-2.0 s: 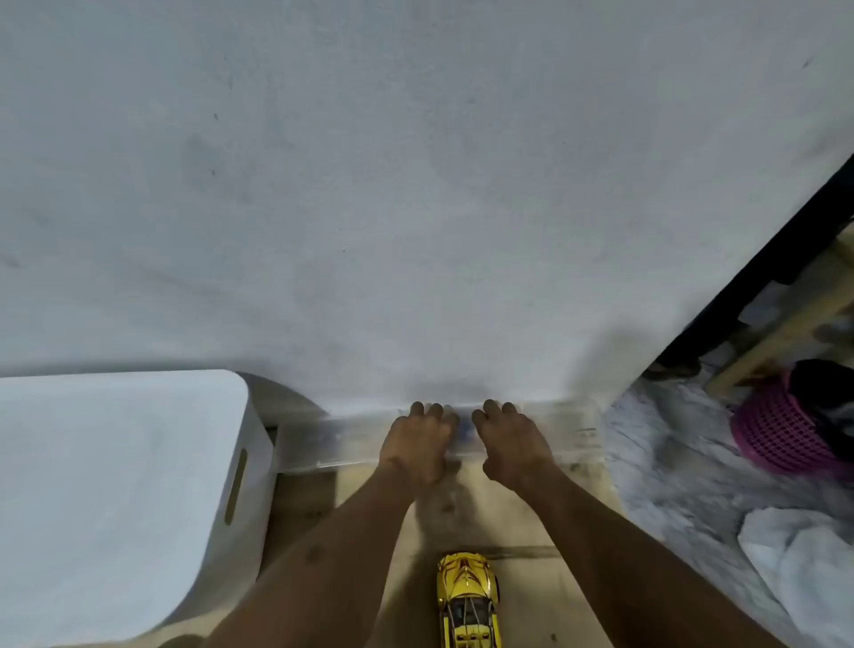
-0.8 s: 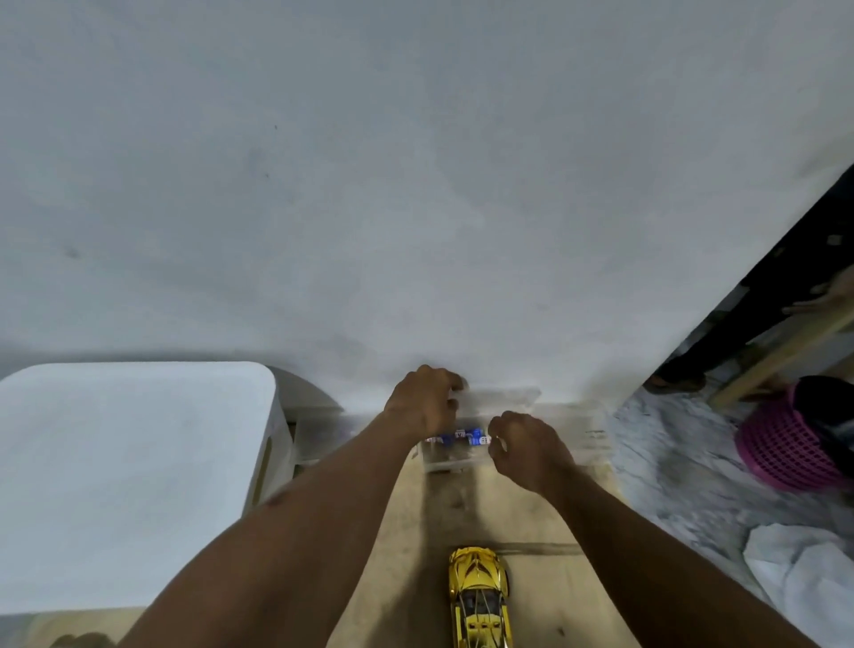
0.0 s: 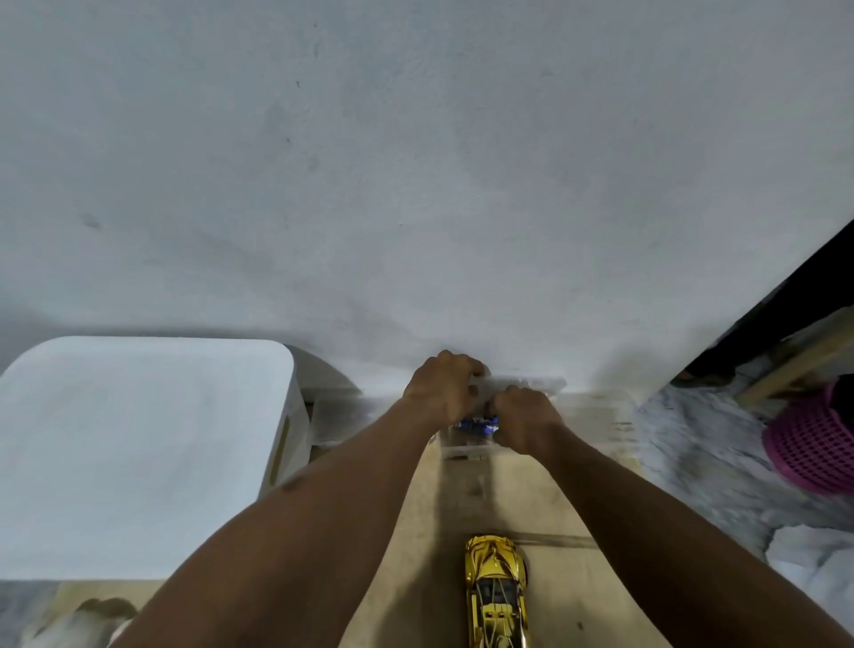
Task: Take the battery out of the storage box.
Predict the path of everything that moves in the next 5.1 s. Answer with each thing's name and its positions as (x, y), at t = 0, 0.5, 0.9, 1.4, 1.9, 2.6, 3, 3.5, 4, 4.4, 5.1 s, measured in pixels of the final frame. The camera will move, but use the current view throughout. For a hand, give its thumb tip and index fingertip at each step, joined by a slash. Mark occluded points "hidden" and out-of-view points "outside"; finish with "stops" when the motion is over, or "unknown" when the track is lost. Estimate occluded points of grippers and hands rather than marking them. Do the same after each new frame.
blue and white batteries: (480, 425) (471, 426) (465, 434) (465, 433) (459, 435) (463, 446) (476, 425) (523, 443) (524, 446) (529, 437) (544, 561)
clear plastic box with hinged lid: (502, 409) (501, 408) (501, 411) (501, 404) (499, 405) (501, 409) (505, 398) (493, 421) stops
left hand: (470, 385)/(485, 371) (471, 390)/(482, 367) (467, 387)/(480, 367) (468, 386)/(479, 367) (467, 381)/(478, 364) (469, 375)/(476, 359) (469, 382)/(480, 364) (464, 431)/(476, 410) (443, 445)/(467, 424) (447, 439)/(466, 422) (419, 500)/(440, 456)
right hand: (497, 431)/(495, 416) (487, 429)/(481, 413) (478, 434)/(473, 421) (478, 430)/(470, 420) (455, 450)/(458, 439) (473, 466)/(462, 447) (457, 441)/(465, 419) (498, 443)/(500, 422) (527, 449)/(507, 422) (540, 437)/(533, 426) (505, 535)/(531, 562)

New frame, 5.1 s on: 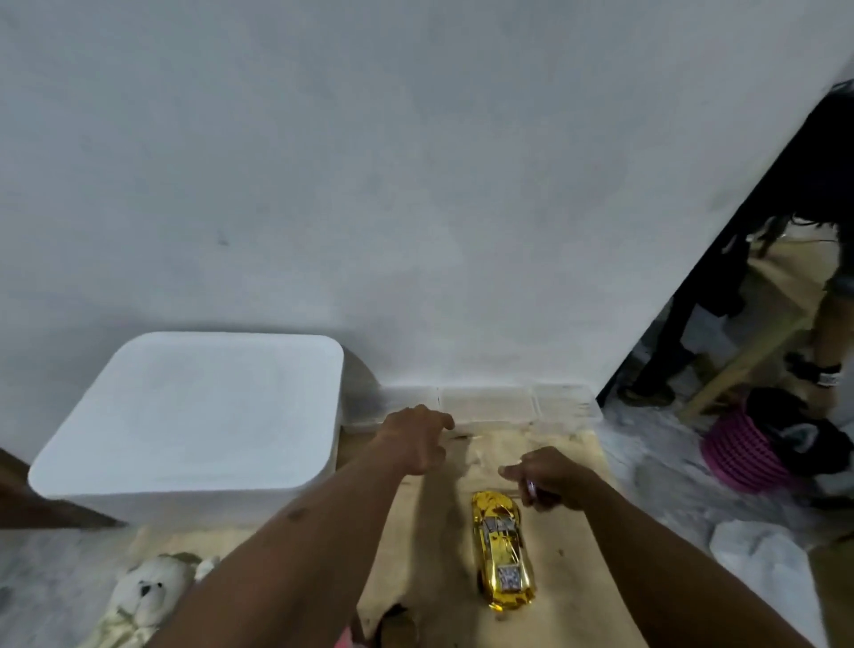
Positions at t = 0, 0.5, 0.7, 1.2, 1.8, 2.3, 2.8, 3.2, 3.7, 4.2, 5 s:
blue and white batteries: (532, 490) (532, 454) (527, 459) (529, 466) (523, 475) stops
clear plastic box with hinged lid: (390, 405) (390, 405) (390, 405) (390, 405) (390, 405) (390, 405) (390, 405) (390, 405) (401, 406) (407, 401) (403, 390)
left hand: (441, 447)/(454, 420) (437, 468)/(449, 434) (437, 471)/(447, 438) (433, 471)/(446, 438) (426, 470)/(441, 437) (422, 467)/(436, 435) (408, 455)/(413, 432) (385, 422)/(387, 408) (382, 408)/(384, 406) (382, 401)/(389, 377) (377, 360)/(378, 351)
right hand: (503, 474)/(523, 491) (529, 459)/(538, 458) (514, 458)/(529, 449) (517, 476)/(527, 447) (522, 509)/(523, 451) (526, 487)/(524, 445) (508, 457)/(510, 436) (428, 417)/(421, 401) (419, 421)/(409, 401) (430, 442)/(419, 390) (389, 404)/(388, 400)

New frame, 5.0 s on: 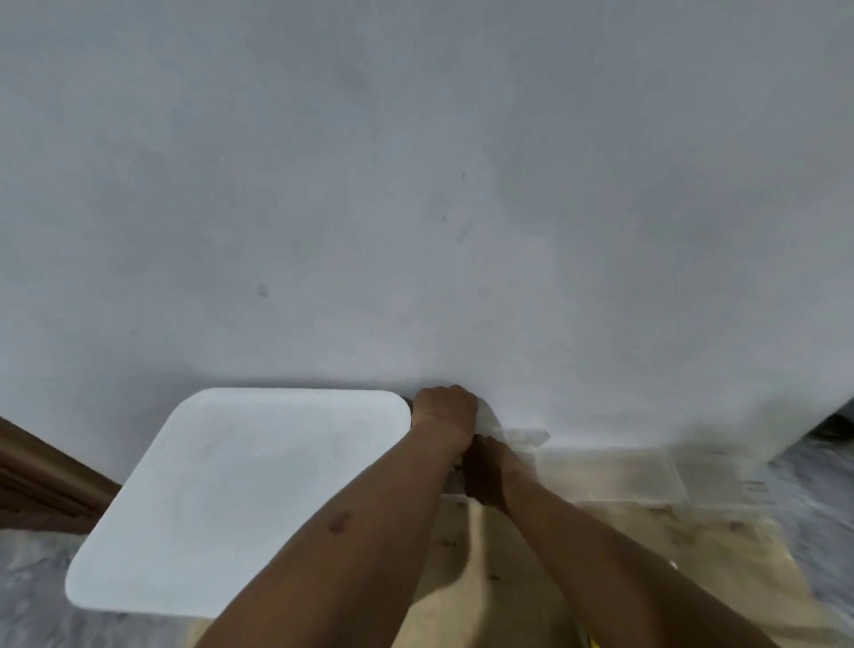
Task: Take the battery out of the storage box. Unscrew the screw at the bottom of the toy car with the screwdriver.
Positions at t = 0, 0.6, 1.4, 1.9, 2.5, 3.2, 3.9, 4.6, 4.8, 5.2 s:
gold toy car: outside outside outside outside outside outside outside (631, 618) (634, 618) (646, 629)
clear-handled screwdriver: hidden (472, 482) (513, 476) (534, 452) (571, 459) (725, 586) outside (726, 612) (713, 608) (713, 593)
clear plastic box with hinged lid: (488, 461) (478, 470) (492, 489) (488, 480) (490, 482) (479, 493) stops
left hand: (453, 418)/(454, 404) (456, 435)/(461, 412) (456, 485)/(468, 459) (454, 448)/(463, 429) (462, 466)/(475, 434) outside/(607, 647) outside/(660, 605) (674, 639)/(676, 608) outside/(711, 611) outside/(711, 619)
right hand: (471, 468)/(469, 460) (504, 488)/(478, 468) (516, 507)/(509, 465) (531, 478)/(525, 443) (568, 489)/(562, 445) (720, 599)/(715, 572) (742, 602)/(739, 602) (706, 604)/(712, 626) (681, 565)/(695, 573) (683, 540)/(691, 551)

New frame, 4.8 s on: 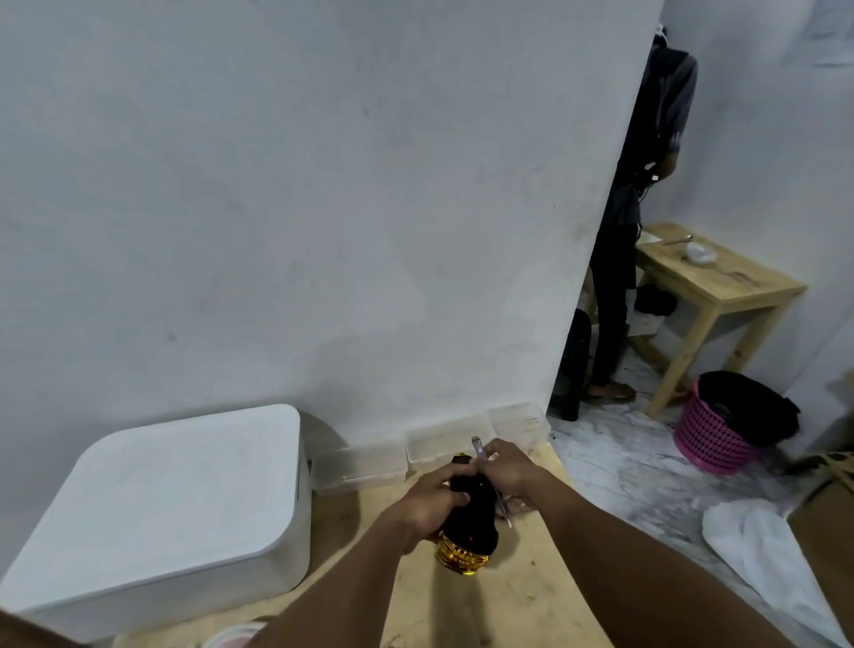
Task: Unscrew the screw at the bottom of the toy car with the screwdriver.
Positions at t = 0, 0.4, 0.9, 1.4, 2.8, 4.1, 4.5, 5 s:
gold toy car: (467, 517) (470, 518) (461, 516) (463, 509) (452, 504) (437, 500) stops
clear-handled screwdriver: (490, 478) (487, 468) (475, 419) (465, 415) (451, 419) (438, 414) (434, 421) (432, 419)
left hand: (462, 499)/(479, 471) (457, 502)/(481, 477) (444, 506)/(463, 480) (443, 499)/(461, 473) (434, 497)/(453, 470) (418, 494)/(434, 465) stops
right hand: (471, 459)/(481, 463) (469, 443)/(476, 451) (472, 405)/(479, 397) (464, 403)/(469, 389) (447, 405)/(449, 385) (436, 408)/(437, 376) (433, 402)/(426, 380) (435, 406)/(425, 377)

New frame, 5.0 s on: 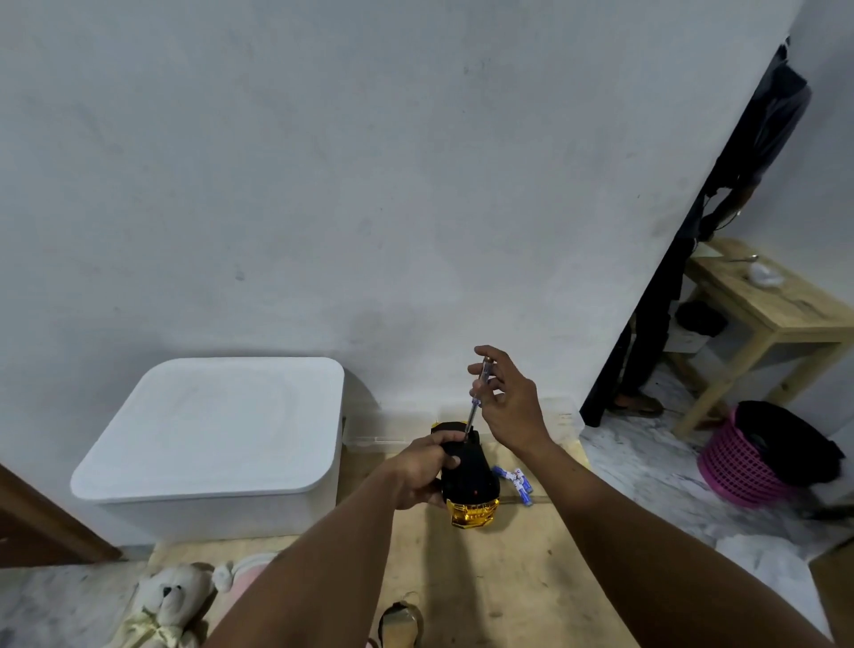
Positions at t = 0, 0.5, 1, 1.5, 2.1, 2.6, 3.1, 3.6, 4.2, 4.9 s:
gold toy car: (468, 476) (469, 475) (467, 464) (461, 469) (459, 467) (460, 467) (464, 465) (460, 466) stops
clear-handled screwdriver: (478, 394) (476, 393) (475, 381) (470, 386) (467, 387) (464, 387) stops
left hand: (450, 469)/(469, 442) (451, 466)/(470, 441) (451, 455)/(469, 430) (445, 461)/(463, 436) (442, 460)/(457, 433) (442, 460)/(458, 433) (446, 456)/(463, 430) (442, 458)/(459, 429) stops
right hand: (483, 382)/(477, 352) (467, 388)/(478, 353) (475, 377)/(476, 339) (460, 381)/(471, 350) (460, 375)/(469, 349) (466, 373)/(463, 347) (453, 370)/(460, 346) (463, 370)/(465, 344) (459, 369)/(463, 344) (452, 366)/(455, 338)

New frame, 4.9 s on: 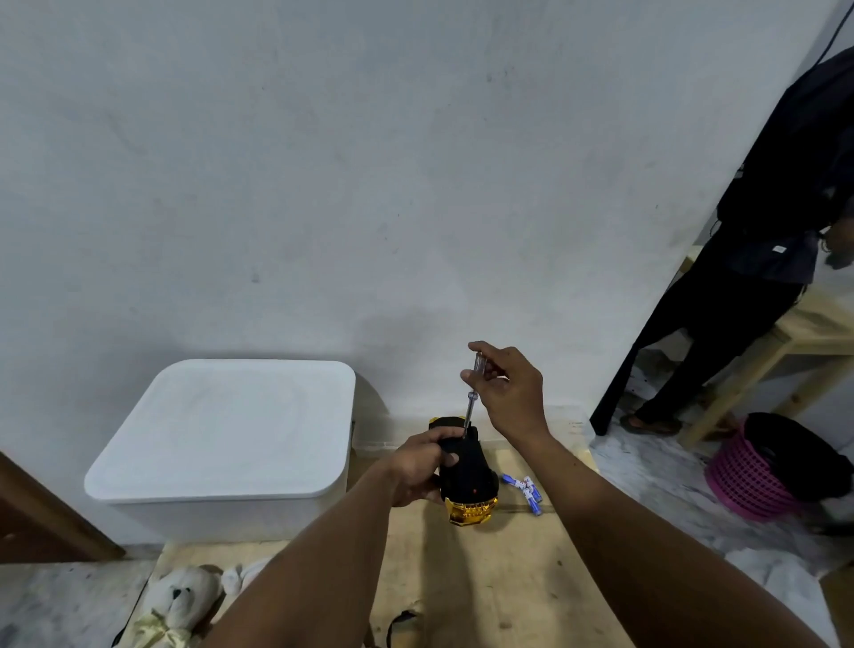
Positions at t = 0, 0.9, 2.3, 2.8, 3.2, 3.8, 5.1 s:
clear-handled screwdriver: (474, 390) (468, 384) (465, 389) (467, 392) (461, 392) (461, 389) (453, 383)
left hand: (450, 464)/(468, 436) (447, 460)/(463, 432) (440, 466)/(457, 438) (444, 467)/(461, 438) (440, 466)/(456, 438) (439, 462)/(456, 435) (436, 458)/(452, 429)

